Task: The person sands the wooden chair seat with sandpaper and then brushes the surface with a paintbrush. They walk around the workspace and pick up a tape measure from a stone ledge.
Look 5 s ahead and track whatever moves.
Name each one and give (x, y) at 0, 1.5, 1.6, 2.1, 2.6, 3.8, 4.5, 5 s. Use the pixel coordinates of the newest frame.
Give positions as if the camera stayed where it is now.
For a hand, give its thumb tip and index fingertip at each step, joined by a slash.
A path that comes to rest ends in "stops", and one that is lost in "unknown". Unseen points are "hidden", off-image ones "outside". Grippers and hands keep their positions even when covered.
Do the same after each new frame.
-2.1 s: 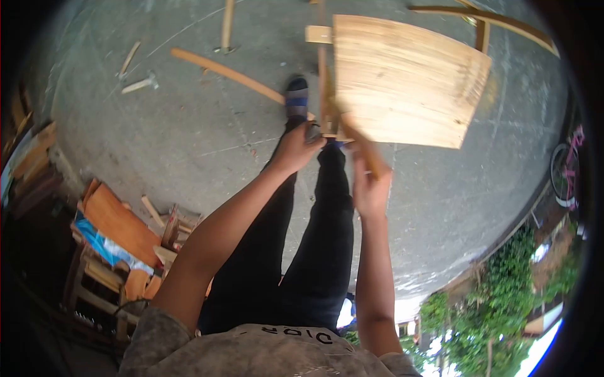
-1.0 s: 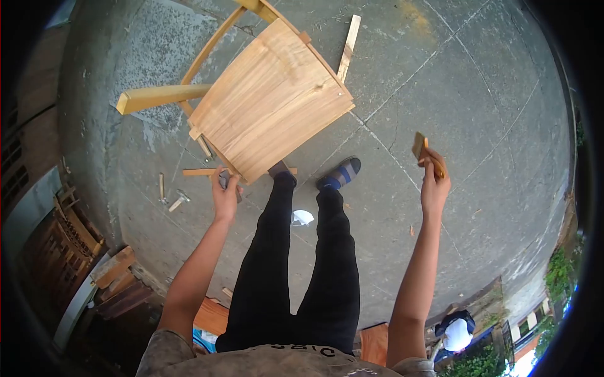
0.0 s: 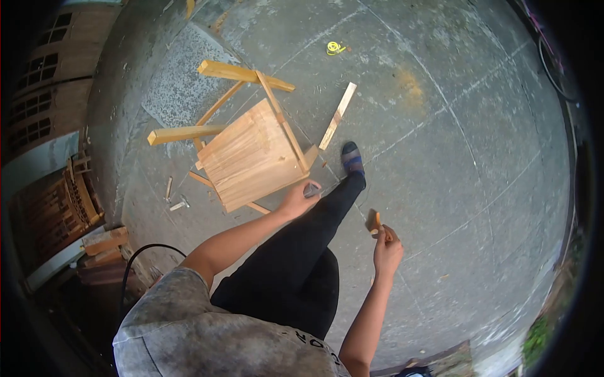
orange-handled paintbrush: (377, 223) (241, 137) (245, 140) (229, 139) (254, 130) (284, 162) (273, 173) (298, 189)
rolled dark sandpaper: (311, 189) (277, 157) (282, 163) (286, 169) (287, 170) (299, 182) (318, 189) (329, 208)
left hand: (319, 197)/(317, 189) (282, 154)/(257, 166) (290, 162)/(260, 170) (295, 170)/(265, 175) (295, 169)/(267, 177) (305, 178)/(279, 194) (325, 185)/(300, 197) (327, 204)/(328, 202)
right hand: (383, 228)/(384, 225) (243, 127)/(253, 122) (242, 127)/(249, 118) (230, 134)/(238, 125) (246, 114)/(259, 107) (279, 147)/(288, 137) (277, 162)/(292, 153) (306, 183)/(305, 174)

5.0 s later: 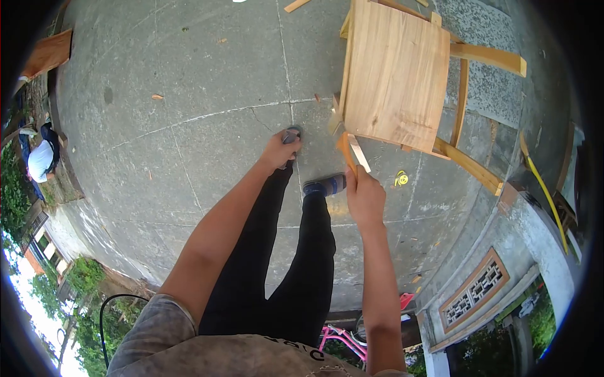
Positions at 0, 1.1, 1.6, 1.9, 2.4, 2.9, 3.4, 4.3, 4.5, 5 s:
orange-handled paintbrush: (343, 143) (276, 131) (345, 194) (399, 212) (444, 228) (450, 228) (448, 207) (528, 114) (486, 100) (452, 36)
rolled dark sandpaper: (291, 138) (274, 130) (315, 123) (331, 135) (363, 160) (370, 169) (360, 176) (368, 117) (382, 106) (392, 91)
left hand: (299, 143)/(297, 136) (272, 113)/(309, 111) (302, 114)/(339, 114) (324, 126)/(357, 132) (360, 150)/(377, 164) (369, 155)/(384, 169) (361, 157)/(374, 171) (368, 95)/(379, 110) (382, 85)/(392, 100) (392, 69)/(401, 83)
right hand: (348, 169)/(355, 164) (354, 149)/(355, 139) (368, 186)/(358, 180) (397, 200)/(390, 193) (419, 213)/(417, 206) (422, 216)/(422, 209) (417, 207)/(412, 201) (465, 138)/(464, 130) (443, 132)/(440, 126) (431, 67)/(428, 61)

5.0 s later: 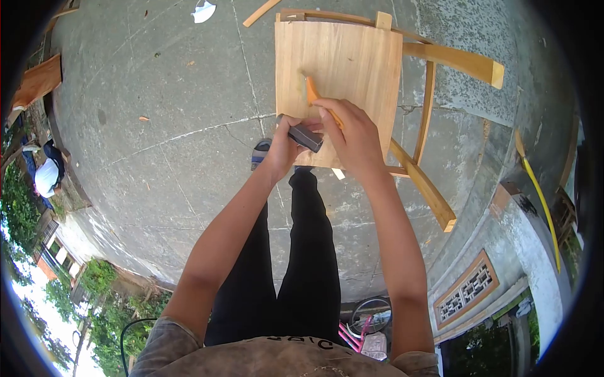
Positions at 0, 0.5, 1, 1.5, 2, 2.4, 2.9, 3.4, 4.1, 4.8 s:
orange-handled paintbrush: (312, 92) (396, 63) (397, 111) (378, 197) (327, 259) (251, 324) (264, 317) (351, 147) stops
rolled dark sandpaper: (303, 136) (310, 131) (315, 129) (319, 134) (226, 221) (160, 313) (186, 345) (142, 311) (119, 269) (123, 271)
left hand: (297, 115)/(320, 120) (307, 113)/(326, 117) (315, 112)/(330, 115) (319, 117)/(334, 120) (236, 238)/(244, 224) (169, 321)/(171, 313) (193, 350)/(195, 345) (147, 316)/(148, 311) (124, 273)/(123, 273) (127, 276)/(126, 275)
right hand: (329, 112)/(328, 104) (397, 82)/(392, 77) (411, 133)/(408, 124) (384, 221)/(378, 218) (323, 286)/(319, 277) (258, 335)/(253, 328) (256, 324)/(261, 311) (225, 316)/(229, 310) (197, 312)/(200, 307) (194, 316)/(197, 311)

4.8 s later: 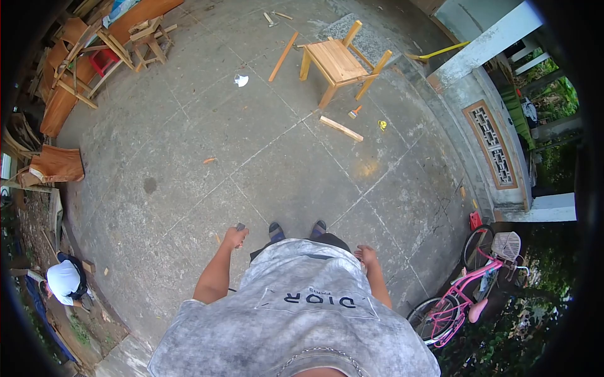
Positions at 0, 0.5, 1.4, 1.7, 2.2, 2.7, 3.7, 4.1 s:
rolled dark sandpaper: (240, 227) (257, 212) (377, 152) (395, 110) (403, 76) (410, 42) (380, 8) (389, 4)
left hand: (248, 231)/(243, 238) (265, 215)/(261, 222) (385, 158)/(373, 159) (402, 114)/(393, 115) (409, 77)/(401, 80) (415, 41)/(410, 44) (380, 5)/(380, 11) (387, 1)/(390, 6)
right hand: (359, 245)/(356, 245) (367, 249)/(364, 249) (446, 161)/(448, 156) (447, 140)/(445, 140) (449, 107)/(446, 108) (422, 37)/(420, 38) outside outside

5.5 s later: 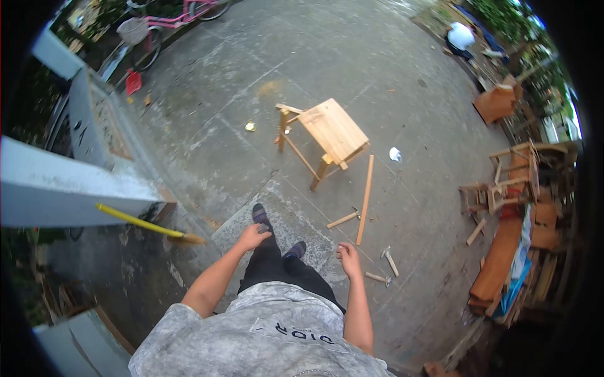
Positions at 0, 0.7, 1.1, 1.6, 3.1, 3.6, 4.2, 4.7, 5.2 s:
rolled dark sandpaper: (263, 229) (254, 182) (228, 142) (237, 99) (255, 78) (262, 79) (275, 92) (260, 104) (260, 104)
left hand: (269, 233)/(263, 232) (255, 157)/(249, 155) (226, 95)/(222, 100) (246, 46)/(243, 49) (217, 36)/(219, 40) (229, 33)/(229, 36) (255, 32)/(262, 41) (212, 44)/(214, 44) (144, 74)/(149, 77)
right hand: (340, 247)/(339, 244) (305, 196)/(306, 195) (266, 105)/(276, 98) (273, 75)/(287, 72) (174, 52)/(171, 60) (186, 39)/(184, 46) (182, 42)/(182, 45) (125, 77)/(124, 83) (75, 126)/(71, 121)

